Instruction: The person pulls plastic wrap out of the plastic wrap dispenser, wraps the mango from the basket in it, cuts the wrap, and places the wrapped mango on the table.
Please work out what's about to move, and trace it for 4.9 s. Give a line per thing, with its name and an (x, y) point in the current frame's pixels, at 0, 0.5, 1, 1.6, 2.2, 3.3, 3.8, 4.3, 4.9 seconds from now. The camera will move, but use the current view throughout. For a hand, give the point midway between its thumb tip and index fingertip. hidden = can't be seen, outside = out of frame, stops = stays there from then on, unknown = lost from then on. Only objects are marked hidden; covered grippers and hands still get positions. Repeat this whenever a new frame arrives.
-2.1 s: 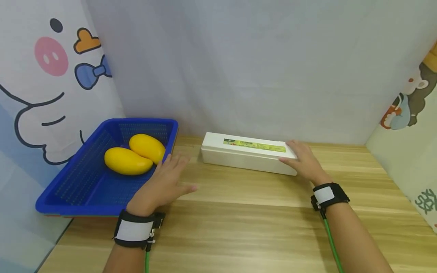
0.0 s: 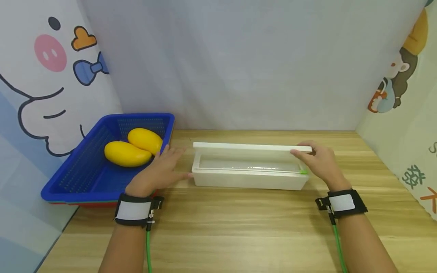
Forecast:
white plastic wrap dispenser: (250, 168) (250, 165) (248, 166) (246, 180) stops
sheet of clear plastic wrap: hidden hidden hidden hidden (239, 181) (240, 175) (240, 168) (242, 167) (241, 165)
right hand: (286, 148) (290, 138) (283, 150) (281, 158) (268, 179) (268, 168) (270, 160) (272, 168) (275, 157)

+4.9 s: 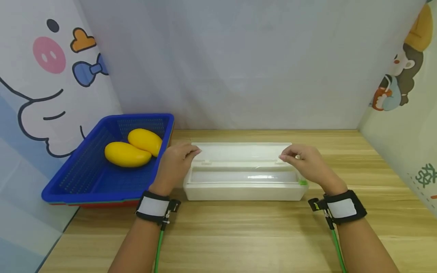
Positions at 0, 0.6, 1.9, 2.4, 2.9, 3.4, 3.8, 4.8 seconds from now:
sheet of clear plastic wrap: (240, 165) (241, 160) (242, 154) (242, 151) (242, 147) (242, 145) (243, 143) (247, 154)
left hand: (198, 150) (196, 144) (192, 135) (189, 129) (185, 125) (182, 122) (179, 119) (174, 139)
right hand: (275, 157) (280, 149) (286, 136) (287, 128) (290, 122) (295, 116) (299, 112) unknown

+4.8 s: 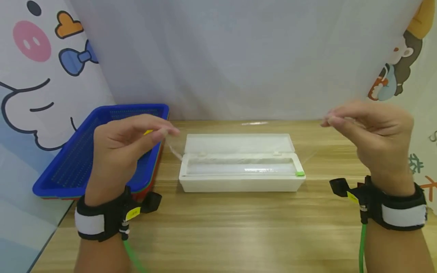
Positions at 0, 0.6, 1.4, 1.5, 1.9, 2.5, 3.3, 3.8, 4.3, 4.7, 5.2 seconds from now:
white plastic wrap dispenser: (241, 167) (241, 167) (241, 167) (241, 167) (243, 165) (240, 155) (241, 144) stops
sheet of clear plastic wrap: (244, 146) (245, 217) (244, 234) (244, 234) (244, 234) (244, 234) (244, 234) (245, 196) stops
left hand: (169, 133) (178, 230) (198, 175) (199, 174) (200, 168) (202, 158) (208, 153) (205, 160) (206, 168) (209, 178) (206, 188)

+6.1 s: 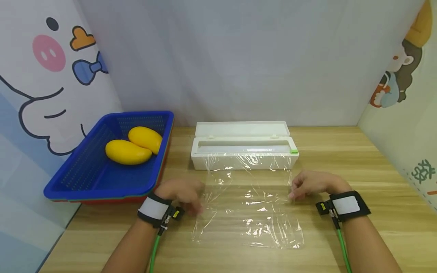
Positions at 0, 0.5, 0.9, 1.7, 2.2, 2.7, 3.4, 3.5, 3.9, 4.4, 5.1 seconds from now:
yellow mango: (128, 152) (128, 152) (128, 152) (128, 152) (131, 154) (131, 156) (125, 138) (117, 128) (131, 111) (258, 198) (258, 215)
left hand: (198, 204) (173, 139) (134, 125) (145, 131) (143, 149) (138, 153) (132, 135) (124, 124) (140, 112) (252, 192) (253, 211)
right hand: (287, 193) (292, 182) (291, 175) (290, 171) (288, 172) (288, 171) (290, 170) (290, 169) (291, 168) (280, 167) (262, 177)

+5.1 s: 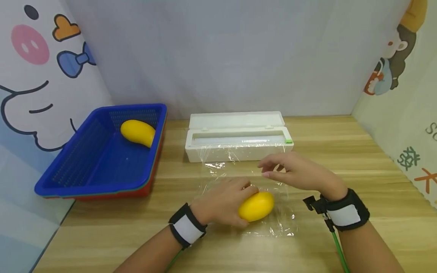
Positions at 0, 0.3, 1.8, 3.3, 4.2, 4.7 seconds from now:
yellow mango: (253, 207) (252, 206) (244, 204) (244, 201) (245, 199) (243, 194)
left hand: (248, 203) (249, 203) (215, 200) (236, 189) (226, 202) (228, 186)
right hand: (257, 170) (258, 170) (243, 194) (241, 195) (244, 194) (244, 190)

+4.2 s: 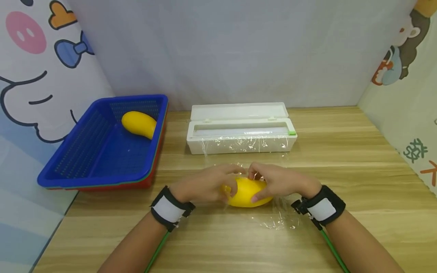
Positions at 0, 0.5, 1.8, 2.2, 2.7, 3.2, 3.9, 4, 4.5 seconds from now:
sheet of clear plastic wrap: (249, 183) (248, 179) (245, 167) (246, 167) (247, 167) (245, 167) (244, 166) stops
yellow mango: (247, 192) (246, 187) (244, 175) (242, 173) (243, 174) (243, 175) (243, 173) stops
left hand: (228, 195) (230, 179) (223, 161) (222, 161) (224, 160) (224, 160) (222, 160) stops
right hand: (246, 187) (246, 183) (259, 163) (270, 170) (266, 156) (256, 157) (255, 157) (251, 161) (246, 165)

